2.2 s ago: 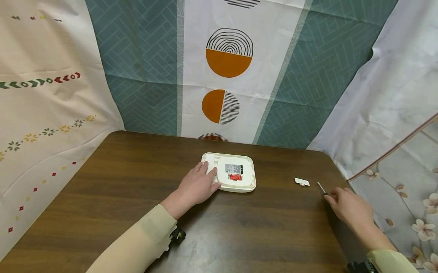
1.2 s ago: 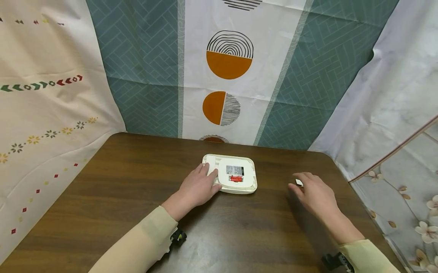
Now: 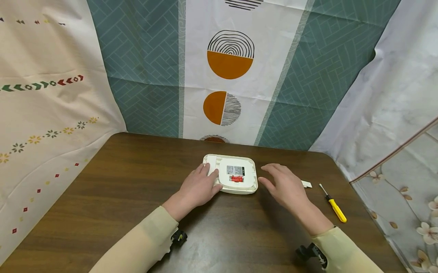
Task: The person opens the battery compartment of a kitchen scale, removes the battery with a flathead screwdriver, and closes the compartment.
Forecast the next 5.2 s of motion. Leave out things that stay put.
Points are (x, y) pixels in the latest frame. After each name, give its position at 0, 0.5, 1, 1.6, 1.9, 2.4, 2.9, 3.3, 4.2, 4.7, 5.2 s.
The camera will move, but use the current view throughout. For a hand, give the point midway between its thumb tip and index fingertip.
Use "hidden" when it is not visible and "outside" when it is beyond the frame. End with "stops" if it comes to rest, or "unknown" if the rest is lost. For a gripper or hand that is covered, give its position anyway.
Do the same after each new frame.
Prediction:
red battery: (237, 180) (237, 180) (237, 180) (237, 179) (237, 179) (237, 179) (236, 178) (236, 178) (241, 178) (248, 178) (258, 179)
right hand: (259, 175) (247, 178) (243, 178) (242, 179) (240, 180) (240, 181) (240, 180) (240, 180) (245, 181) (252, 182) (261, 183)

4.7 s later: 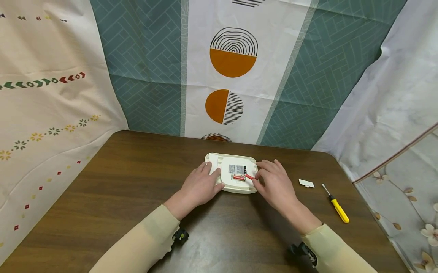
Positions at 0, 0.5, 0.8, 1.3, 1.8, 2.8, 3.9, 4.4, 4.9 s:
red battery: (250, 177) (260, 179) (268, 180) (285, 182) (298, 185) (317, 197) (317, 202) (317, 202) hidden
right hand: (255, 181) (263, 183) (272, 185) (289, 188) (303, 192) (321, 204) (320, 210) (320, 209) (314, 196)

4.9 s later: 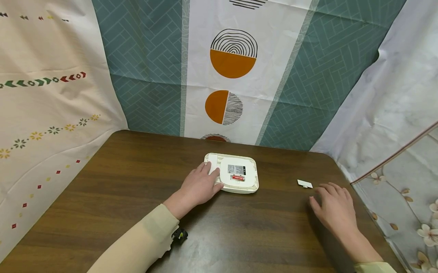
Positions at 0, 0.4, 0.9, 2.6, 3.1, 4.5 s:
right hand: (312, 196) (298, 189) (278, 180) (236, 171) (237, 178) (241, 179)

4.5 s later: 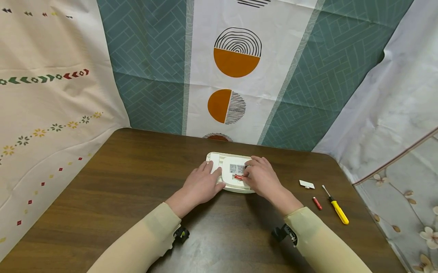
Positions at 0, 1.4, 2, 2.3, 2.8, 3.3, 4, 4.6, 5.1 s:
red battery: (241, 177) (250, 177) (268, 180) (281, 183) (297, 187) (306, 192) (311, 199) (309, 203) (310, 204)
right hand: (243, 179) (255, 180) (272, 184) (284, 187) (300, 193) (310, 197) (316, 205) (311, 209) (311, 210)

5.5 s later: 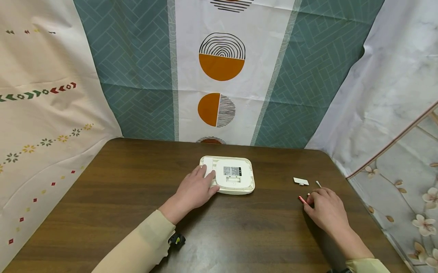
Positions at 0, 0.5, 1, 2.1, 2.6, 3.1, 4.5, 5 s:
right hand: (306, 206) (305, 204) (305, 202) (303, 190) (304, 180) (304, 178) (303, 186) (302, 187)

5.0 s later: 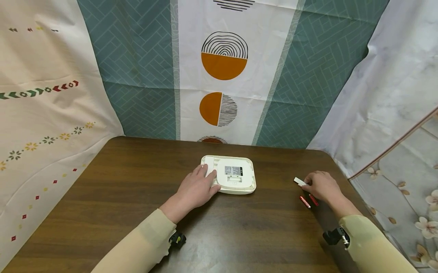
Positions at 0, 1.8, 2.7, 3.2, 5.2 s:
white plastic battery cover: (300, 182) (263, 180) (251, 183) (242, 181) (233, 178)
right hand: (304, 188) (267, 186) (253, 188) (247, 184) (239, 181)

